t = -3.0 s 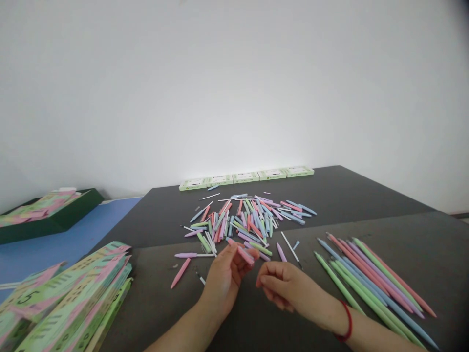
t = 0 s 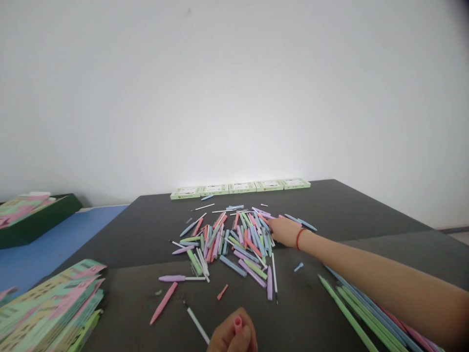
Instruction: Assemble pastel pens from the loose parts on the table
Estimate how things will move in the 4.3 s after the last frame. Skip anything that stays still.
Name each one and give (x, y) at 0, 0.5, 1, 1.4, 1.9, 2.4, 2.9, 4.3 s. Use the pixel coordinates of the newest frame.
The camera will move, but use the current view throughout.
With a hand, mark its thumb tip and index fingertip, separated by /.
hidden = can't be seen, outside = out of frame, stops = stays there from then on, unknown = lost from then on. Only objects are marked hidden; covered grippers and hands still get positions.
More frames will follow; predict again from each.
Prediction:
pink pen upper barrel: hidden (238, 315) (241, 320) (247, 341) (242, 334) (246, 351) (248, 343) (248, 342)
small pink click plunger: (222, 291) (222, 291) (222, 291) (222, 295) (235, 288) (263, 342) (260, 333) (261, 332)
right hand: (267, 235)/(267, 228) (247, 298)/(243, 299) (246, 316)/(229, 307) (234, 287)/(226, 287) (240, 290)/(237, 291) (269, 346)/outside (265, 341)/outside (265, 344)/outside

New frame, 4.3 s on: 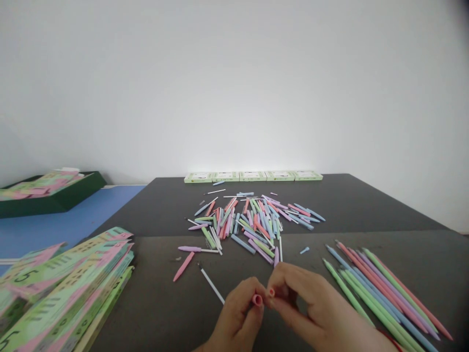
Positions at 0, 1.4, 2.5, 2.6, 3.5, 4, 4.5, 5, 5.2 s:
pink pen upper barrel: (257, 300) (246, 282) (260, 303) (261, 304) (252, 327) (256, 321) stops
white ink refill: (281, 251) (281, 251) (274, 273) (270, 274) (246, 286) (251, 285) (254, 283) (252, 276) (254, 278)
small blue click plunger: (305, 250) (289, 250) (321, 259) stops
left hand: (266, 300)/(269, 313) (249, 279)/(262, 299) (264, 309)/(275, 304) (263, 308)/(272, 300) (257, 296)/(259, 305) (258, 293)/(260, 304) (258, 289)/(258, 302) (253, 279)/(257, 295) (254, 281)/(259, 297)
right hand: (273, 301)/(272, 310) (296, 246)/(292, 247) (273, 266)/(275, 267) (269, 266)/(270, 267) (204, 244)/(201, 245) (215, 240)/(213, 237) (209, 239)/(211, 235) (265, 247)/(269, 254) (259, 252)/(261, 256)

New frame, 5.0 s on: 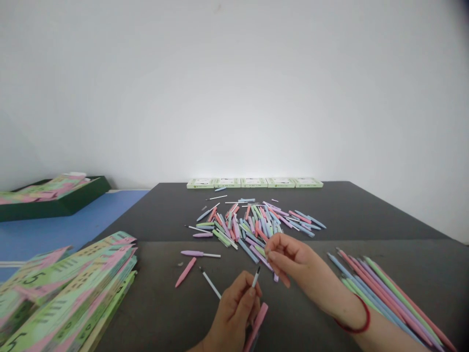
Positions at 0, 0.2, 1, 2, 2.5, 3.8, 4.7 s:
pink pen upper barrel: (257, 325) (257, 326) (257, 325) (263, 301) (263, 308) (242, 314) (238, 300)
pink tapered pen lower barrel: (185, 272) (185, 272) (185, 272) (185, 272) (185, 272) (185, 272) (255, 235)
white ink refill: (255, 281) (257, 282) (257, 281) (285, 274) (302, 296) (247, 283) (234, 278)
left hand: (255, 285)/(259, 302) (256, 288)/(261, 305) (256, 288)/(263, 306) (264, 301)/(263, 310) (261, 312)/(267, 310) (244, 292)/(251, 313) (236, 281)/(248, 306)
right hand: (267, 253)/(271, 260) (261, 258)/(263, 262) (259, 271)/(261, 274) (296, 251)/(292, 256) (320, 291)/(313, 293) (242, 260)/(233, 254) (254, 241)/(253, 246)

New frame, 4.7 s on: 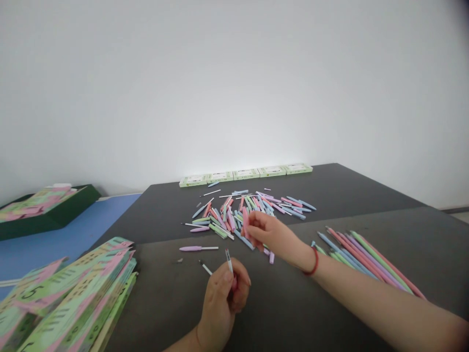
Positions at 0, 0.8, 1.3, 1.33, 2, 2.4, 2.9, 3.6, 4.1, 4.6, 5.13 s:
pink pen upper barrel: (234, 285) hidden hidden hidden (249, 283) (249, 282) (249, 277) (256, 283) (254, 279) stops
pink tapered pen lower barrel: (246, 224) (271, 242) (269, 248) (267, 250) (262, 261) (261, 264) (270, 265) (265, 282) (264, 279) (261, 279) (268, 278)
white ink refill: (230, 266) (253, 269) (255, 271) (255, 271) hidden hidden hidden hidden hidden hidden hidden
left hand: (231, 267)/(245, 288) (256, 275)/(257, 296) (259, 275)/(259, 297) (260, 276)/(259, 296) (255, 282)/(258, 272) (254, 283)/(258, 273) (254, 279)/(258, 266) (258, 287)/(255, 287) (252, 282)/(258, 262) (252, 283)/(259, 259) (246, 283)/(258, 257)
right hand: (246, 230)/(246, 234) (264, 246)/(264, 252) (265, 255)/(264, 259) (263, 260)/(263, 262) (260, 274)/(256, 278) (257, 276)/(257, 282) (268, 271)/(267, 274) (260, 272)/(277, 299) (261, 274)/(273, 289) (259, 277)/(265, 284) (261, 284)/(264, 283)

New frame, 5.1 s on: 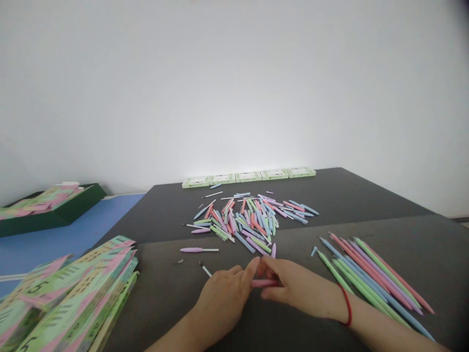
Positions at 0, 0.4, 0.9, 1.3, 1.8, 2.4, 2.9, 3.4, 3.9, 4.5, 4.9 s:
pink pen upper barrel: (253, 284) (254, 284) (255, 288) (227, 247) (216, 268) (221, 271) (243, 259) (254, 272) (268, 264) (272, 258) (275, 256)
pink tapered pen lower barrel: (267, 283) (267, 283) (263, 289) (247, 269) (240, 288) (246, 308) (259, 309) (273, 310) (296, 313) (298, 307) (300, 305)
left hand: (245, 287)/(258, 261) (244, 287)/(259, 261) (247, 289)/(262, 264) (211, 237)/(235, 242) (215, 253)/(210, 273) (214, 243)/(217, 272) (252, 265)/(256, 258) (252, 269)/(251, 253) (245, 266)/(241, 249) (248, 270)/(246, 251) (249, 271)/(247, 253)
right hand: (260, 289)/(264, 288) (261, 291)/(265, 288) (257, 289)/(270, 306) (248, 274)/(248, 287) (237, 294)/(242, 309) (239, 305)/(248, 319) (243, 278)/(242, 283) (253, 263)/(250, 285) (261, 254)/(254, 246) (266, 248)/(261, 239) (270, 245)/(265, 238)

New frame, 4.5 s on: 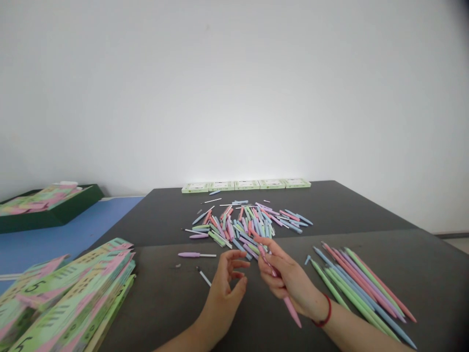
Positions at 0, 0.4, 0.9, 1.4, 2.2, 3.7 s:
pink pen upper barrel: (268, 264) (272, 262) (273, 261) (280, 260) (288, 255) (276, 300)
pink tapered pen lower barrel: (292, 311) (294, 309) (295, 309) (277, 289) (283, 288) hidden
left hand: (245, 275)/(244, 257) (246, 276)/(245, 259) (248, 278)/(246, 259) (245, 283)/(248, 262) (243, 292)/(254, 270) (257, 298)/(262, 304)
right hand: (264, 254)/(259, 245) (267, 251)/(262, 244) (269, 250)/(264, 244) (283, 243)/(286, 277) (287, 240)/(294, 269) (276, 303)/(285, 317)

